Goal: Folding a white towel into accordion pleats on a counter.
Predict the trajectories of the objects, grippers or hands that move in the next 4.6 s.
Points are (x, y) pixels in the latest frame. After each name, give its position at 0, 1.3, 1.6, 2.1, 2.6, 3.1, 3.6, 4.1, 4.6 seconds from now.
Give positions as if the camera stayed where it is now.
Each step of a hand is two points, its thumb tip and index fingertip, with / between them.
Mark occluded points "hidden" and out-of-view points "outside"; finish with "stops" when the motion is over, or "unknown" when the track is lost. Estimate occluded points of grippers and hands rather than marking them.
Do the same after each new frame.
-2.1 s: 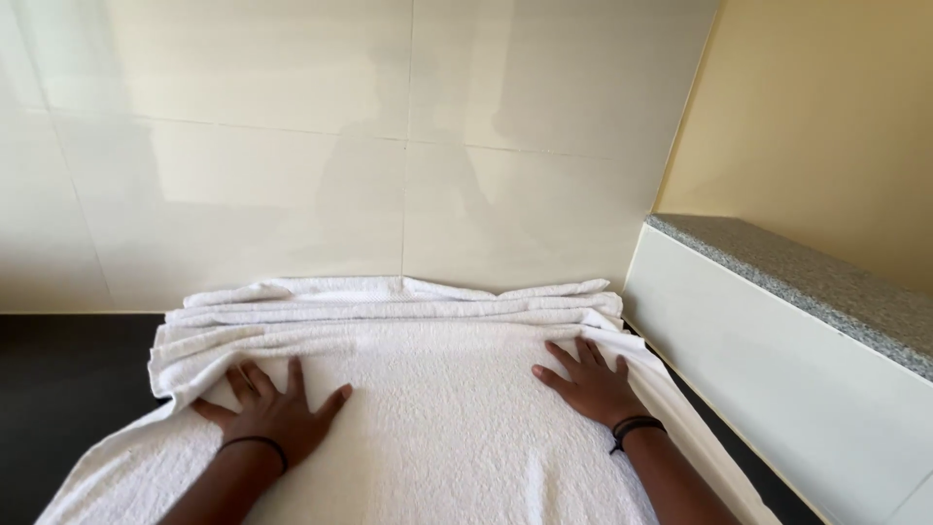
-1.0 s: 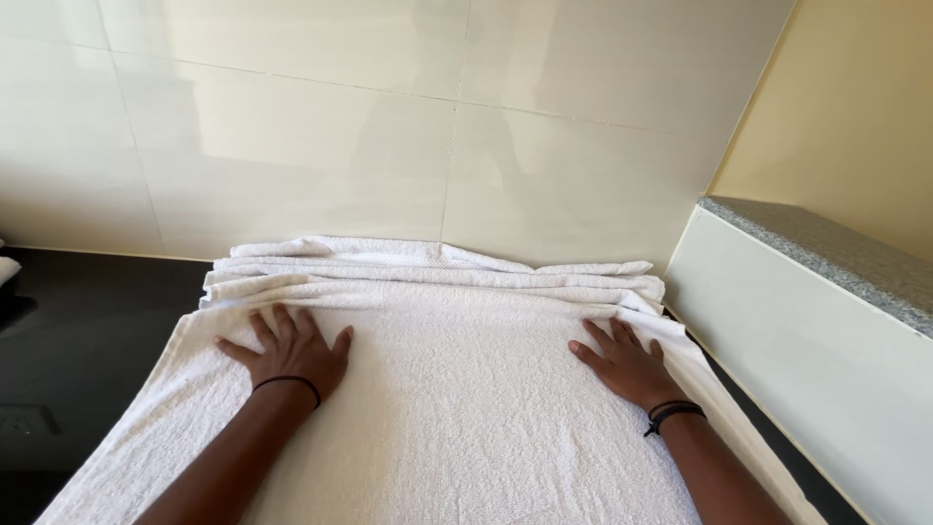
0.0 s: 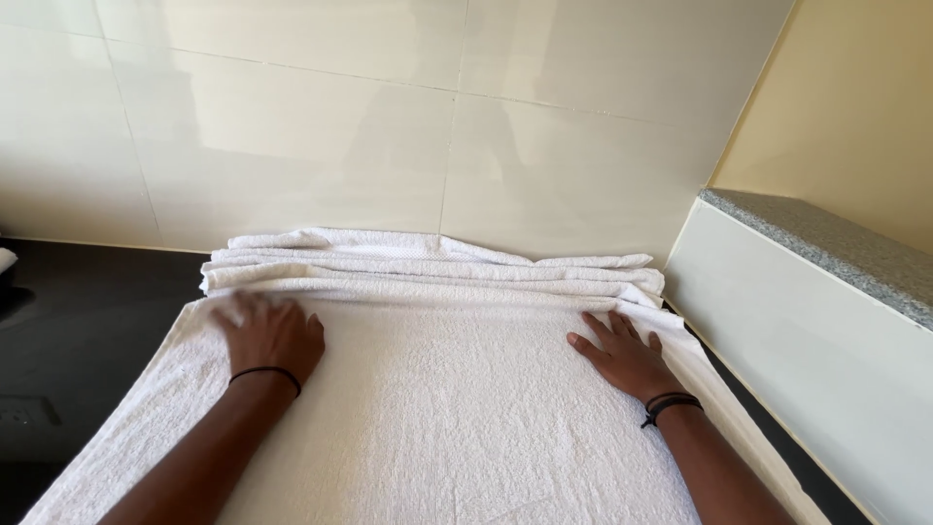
white towel: (442, 373) (427, 372) (428, 374) (432, 376) (427, 385) (430, 392) (444, 405) stops
left hand: (317, 320)/(275, 311) (382, 338)/(358, 301) (385, 335)/(360, 297) (293, 325)/(227, 293) (508, 434)/(475, 379) (350, 423)/(330, 362) (300, 398)/(263, 353) stops
right hand: (571, 341)/(587, 315) (398, 377)/(425, 333) (606, 379)/(615, 347) (643, 376)/(650, 347) (638, 377)/(653, 347) (633, 376)/(650, 348) (597, 376)/(626, 336) (318, 469)/(360, 387) (629, 424)/(643, 380)

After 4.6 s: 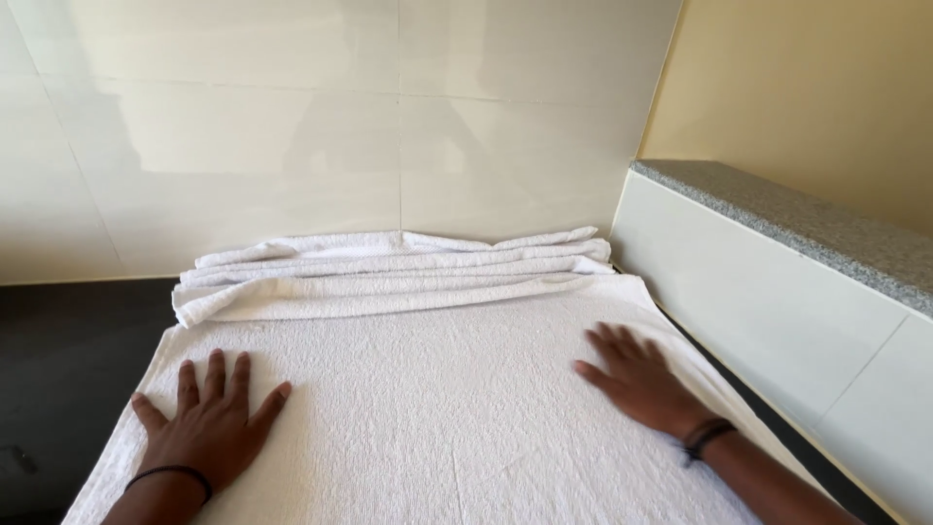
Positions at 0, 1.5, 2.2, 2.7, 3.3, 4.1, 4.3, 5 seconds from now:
white towel: (415, 379) (413, 358) (419, 370) (421, 374) (418, 371) (413, 370) (415, 370) (417, 376)
left hand: (284, 392)/(239, 357) (322, 341)/(267, 316) (447, 366)/(408, 325) (346, 355)/(310, 323) (273, 343)/(227, 323) (276, 342)/(229, 323) (276, 343)/(227, 323) (468, 411)/(470, 364)
right hand: (585, 371)/(594, 334) (539, 333)/(553, 297) (541, 332)/(552, 297) (537, 330)/(550, 297) (414, 369)/(440, 305) (468, 345)/(485, 307) (539, 332)/(552, 301) (594, 326)/(604, 299)

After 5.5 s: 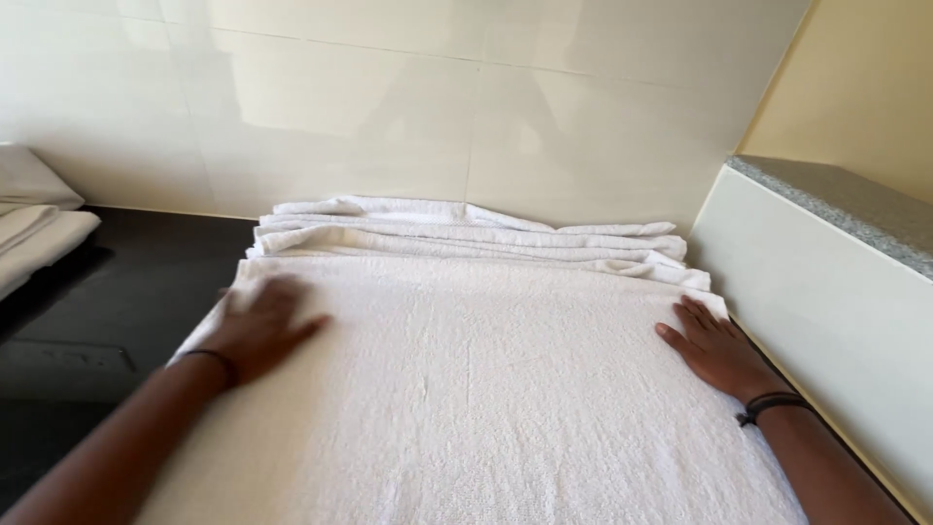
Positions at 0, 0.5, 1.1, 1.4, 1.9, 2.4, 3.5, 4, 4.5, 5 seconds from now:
left hand: (327, 326)/(313, 284) (363, 345)/(364, 305) (450, 405)/(438, 332) (410, 361)/(372, 311) (386, 360)/(361, 333) (423, 317)/(361, 288) (390, 298)/(349, 302) (366, 293)/(308, 301) (365, 287)/(270, 274) (425, 287)/(355, 264)
right hand: (663, 332)/(680, 305) (669, 339)/(675, 306) (459, 411)/(499, 350) (647, 396)/(673, 357) (648, 390)/(643, 348) (615, 371)/(619, 318) (633, 320)/(671, 303) (627, 322)/(667, 307) (632, 321)/(668, 305) (598, 327)/(624, 301)

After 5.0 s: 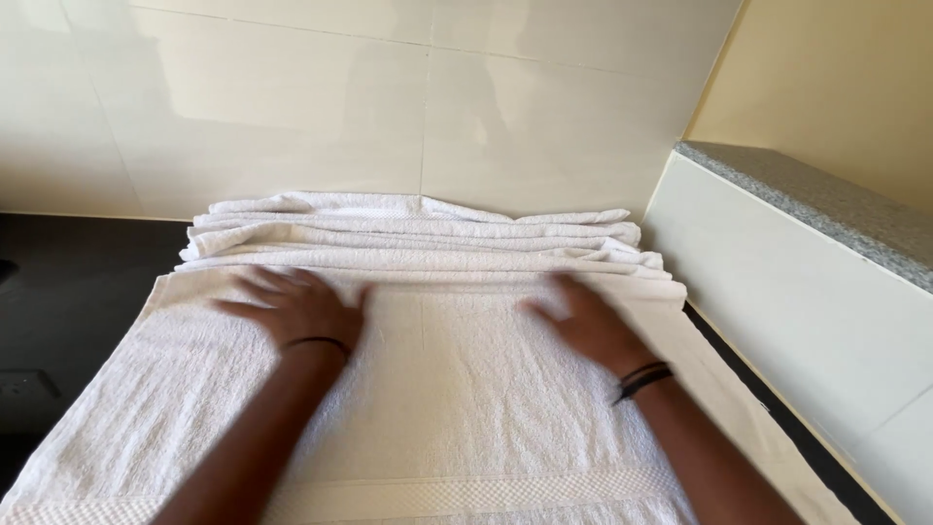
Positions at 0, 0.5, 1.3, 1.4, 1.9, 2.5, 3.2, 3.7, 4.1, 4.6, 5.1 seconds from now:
left hand: (365, 287)/(288, 267) (458, 335)/(404, 297) (334, 295)/(252, 279) (404, 320)/(345, 290) (371, 334)/(329, 292) (335, 314)/(278, 288) (324, 317)/(270, 291) (324, 319)/(271, 292) (324, 319)/(262, 293) (251, 309)/(203, 303) (254, 307)/(203, 284)
right hand: (537, 317)/(563, 291) (559, 322)/(589, 298) (603, 318)/(632, 299) (601, 319)/(631, 299) (602, 318)/(631, 298) (455, 321)/(481, 290) (391, 345)/(417, 305) (566, 338)/(581, 306) (630, 338)/(646, 311) stops

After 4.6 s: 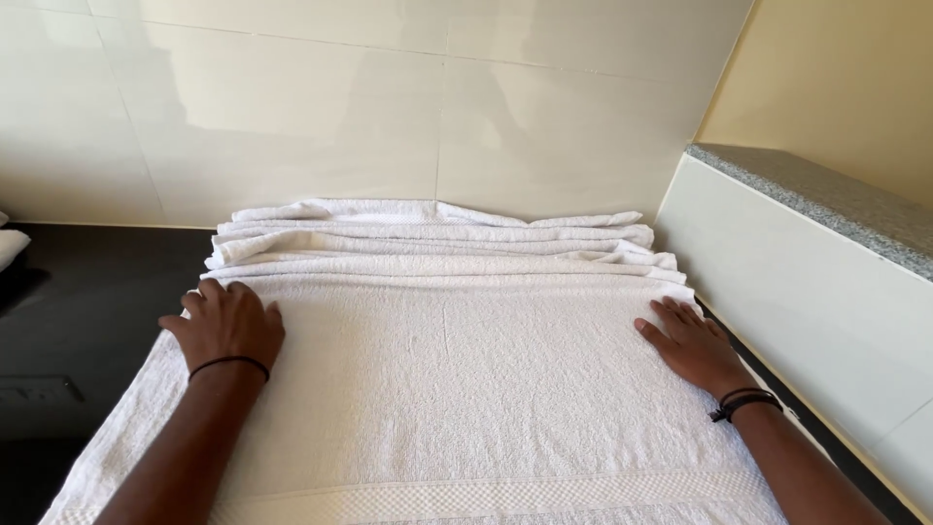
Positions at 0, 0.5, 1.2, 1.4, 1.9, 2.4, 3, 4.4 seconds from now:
left hand: (275, 307)/(229, 302) (279, 305)/(228, 283) (372, 334)/(346, 294) (314, 323)/(266, 302) (366, 368)/(303, 383) (391, 354)/(344, 315) (305, 328)/(220, 312) (343, 321)/(280, 303)
right hand: (643, 329)/(656, 303) (643, 329)/(658, 304) (642, 329)/(656, 303) (644, 313)/(663, 303) (631, 410)/(624, 351) (587, 359)/(595, 310) (591, 332)/(621, 298) (620, 323)/(664, 308)

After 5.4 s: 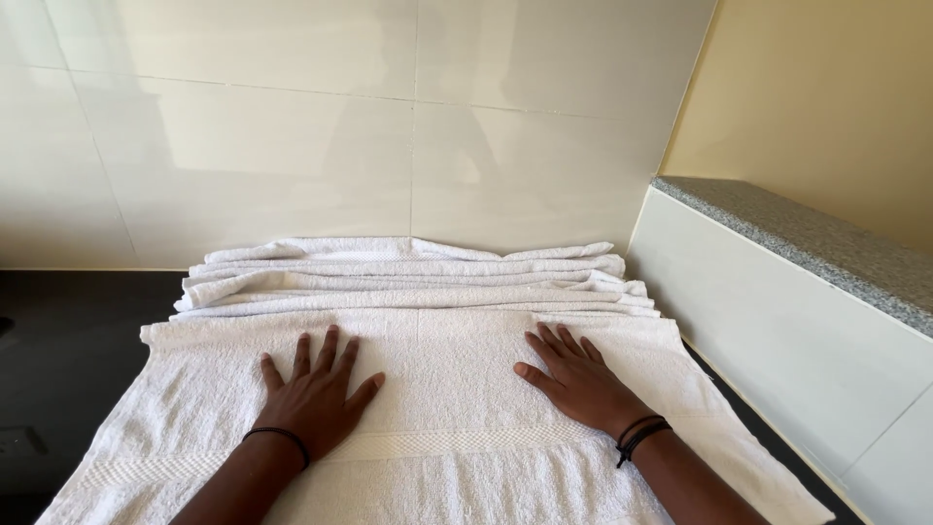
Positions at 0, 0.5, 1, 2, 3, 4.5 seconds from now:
white towel: (417, 370) (418, 370) (418, 369) hidden (418, 366) (415, 348)

